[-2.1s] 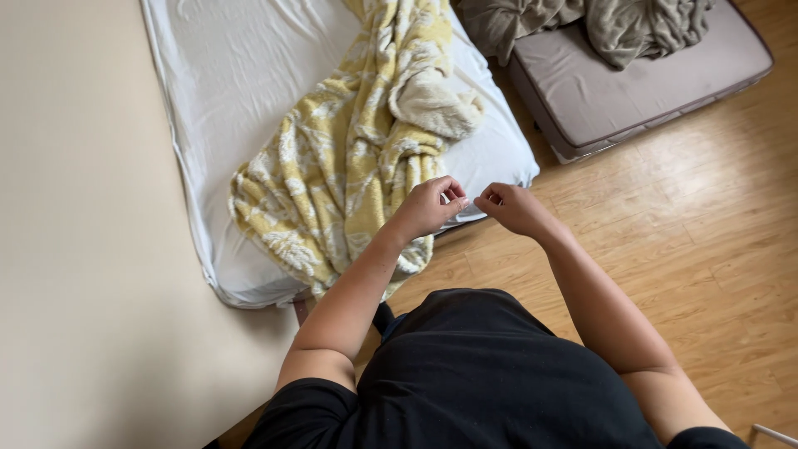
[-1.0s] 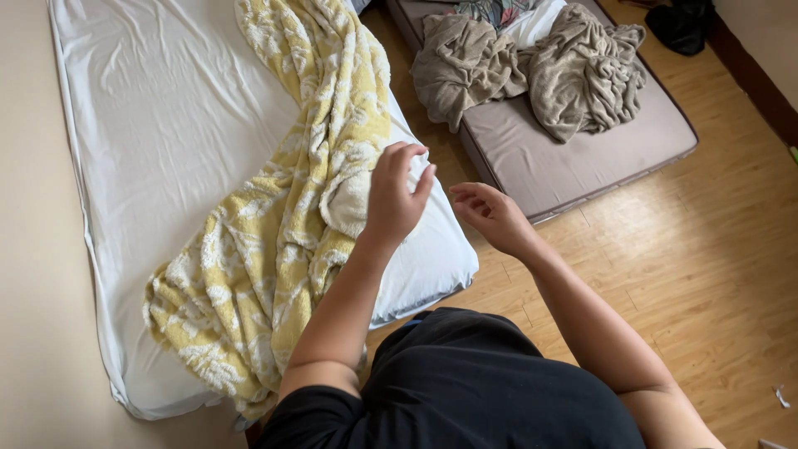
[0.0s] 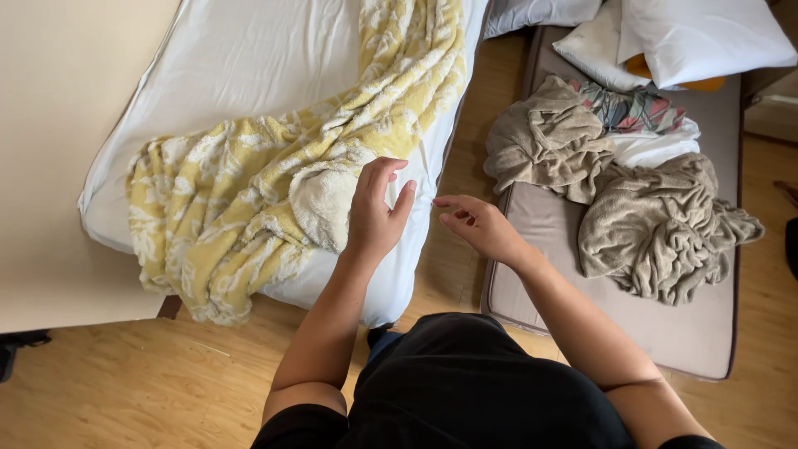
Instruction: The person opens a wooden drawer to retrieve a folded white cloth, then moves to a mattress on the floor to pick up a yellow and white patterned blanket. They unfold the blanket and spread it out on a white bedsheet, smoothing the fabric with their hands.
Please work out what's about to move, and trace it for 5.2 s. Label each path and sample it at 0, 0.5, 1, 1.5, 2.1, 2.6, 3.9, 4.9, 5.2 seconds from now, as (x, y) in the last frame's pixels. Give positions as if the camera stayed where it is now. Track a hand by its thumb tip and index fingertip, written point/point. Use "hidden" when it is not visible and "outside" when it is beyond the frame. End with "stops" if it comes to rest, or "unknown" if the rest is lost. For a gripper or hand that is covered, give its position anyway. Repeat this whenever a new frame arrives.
yellow and white patterned blanket: (293, 168) (293, 168) (293, 168) (293, 168) (293, 168) (293, 168) (293, 168) (388, 37) outside
left hand: (410, 183)/(404, 163) (462, 158)/(456, 140) (442, 105)/(436, 86) (428, 12)/outside outside outside outside outside outside
right hand: (443, 216)/(437, 204) (490, 204)/(483, 191) (476, 154)/(469, 144) (456, 71)/(450, 64) outside outside outside outside outside

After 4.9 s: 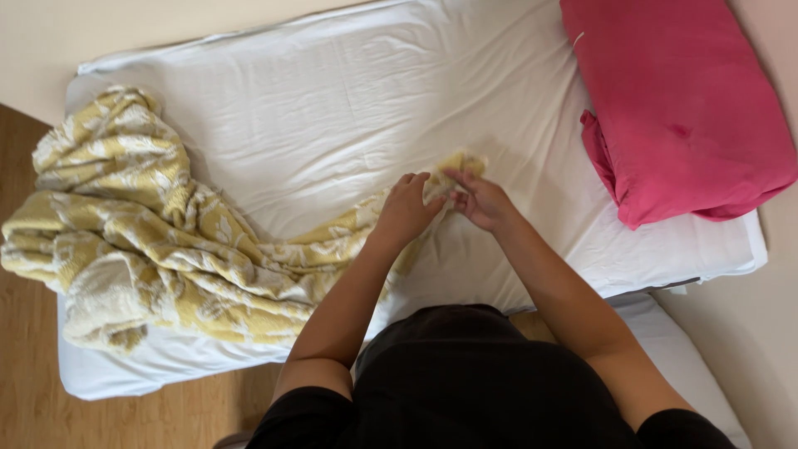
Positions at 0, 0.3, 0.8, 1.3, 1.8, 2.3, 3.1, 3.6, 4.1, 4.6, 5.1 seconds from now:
yellow and white patterned blanket: (206, 256) (234, 293) (289, 310) (271, 288) (276, 268) (357, 267) (318, 268) (301, 250) (317, 258) (316, 260) (344, 241)
left hand: (445, 198)/(427, 177) (469, 192)/(449, 175) (497, 160)/(480, 139) (451, 159)/(434, 141) (468, 190)/(467, 175) (606, 239)/(603, 236) (523, 175)/(497, 193) (511, 156)/(500, 174) (600, 183)/(583, 187) (600, 188)/(585, 186) (509, 126)/(498, 95)
right hand: (464, 171)/(448, 171) (495, 162)/(471, 162) (493, 185)/(498, 138) (494, 158)/(511, 180) (566, 80)/(557, 76) (612, 56)/(606, 42) (546, 190)/(510, 192) (552, 170)/(528, 157) (535, 157)/(526, 149) (533, 146)/(530, 139) (605, 55)/(606, 59)

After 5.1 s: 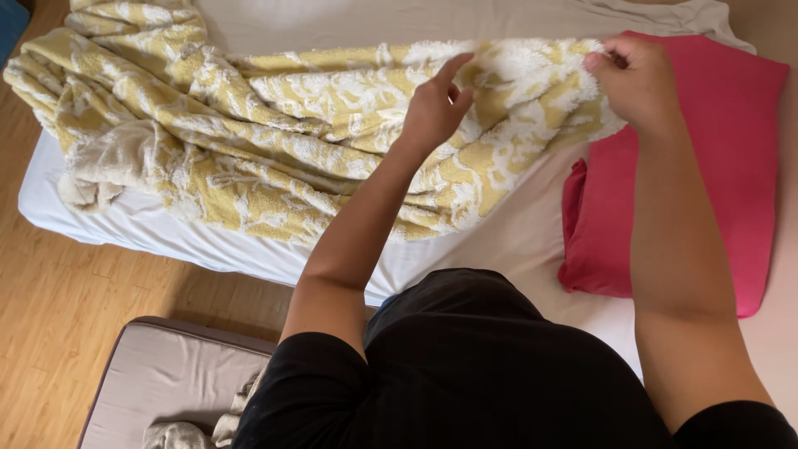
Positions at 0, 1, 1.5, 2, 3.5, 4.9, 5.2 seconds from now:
yellow and white patterned blanket: (274, 137) (256, 127) (254, 127) (263, 123) (277, 119) (301, 110) (330, 101)
left hand: (468, 93)/(470, 58) (511, 145)/(523, 130) (508, 163)/(522, 150) (496, 157)/(500, 153) (560, 93)/(564, 85) (502, 81)/(516, 60) (532, 15)/outside
right hand: (590, 59)/(591, 64) (517, 130)/(514, 130) (492, 147)/(496, 138) (577, 100)/(576, 99) (549, 108)/(560, 61) (603, 101)/(613, 96) (603, 75)/(614, 81)

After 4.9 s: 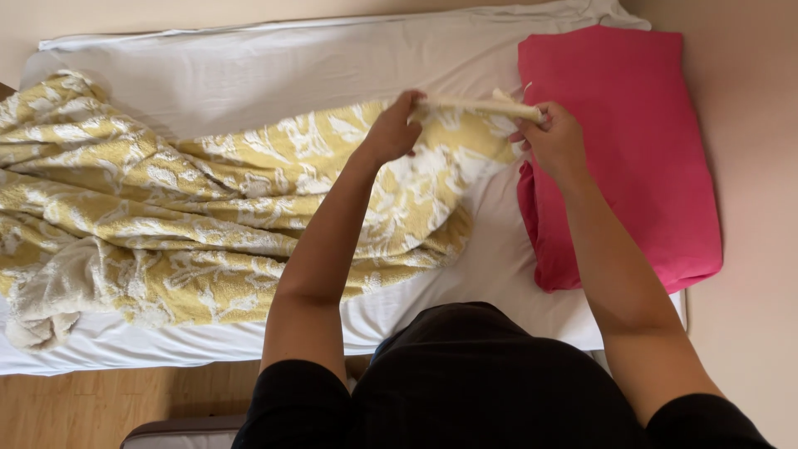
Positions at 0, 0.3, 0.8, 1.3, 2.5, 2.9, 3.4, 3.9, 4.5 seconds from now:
yellow and white patterned blanket: (224, 206) (252, 189) (260, 158) (282, 134) (331, 103) (322, 114) (296, 131) (267, 153) (229, 156)
left hand: (416, 124)/(425, 100) (425, 58)/(431, 22) (438, 33)/(442, 8) outside (460, 28)/(456, 1) (454, 33)/(452, 21) (449, 103)/(445, 107) (436, 150)/(429, 153) (422, 143)/(416, 137)
right hand: (516, 121)/(524, 113) (512, 92)/(523, 95) (525, 43)/(530, 42) (522, 3)/(533, 6) (487, 20)/(494, 3) (471, 61)/(472, 60) (459, 112)/(465, 113) (435, 156)/(436, 160) (447, 148)/(445, 153)

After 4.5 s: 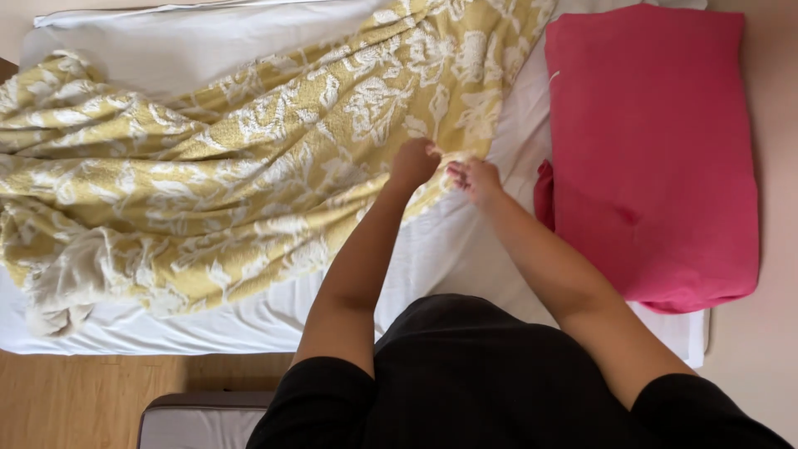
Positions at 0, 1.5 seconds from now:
yellow and white patterned blanket: (243, 168) (260, 212)
left hand: (440, 155)/(434, 147) (440, 215)/(428, 200)
right hand: (467, 159)/(464, 164) (517, 187)/(523, 198)

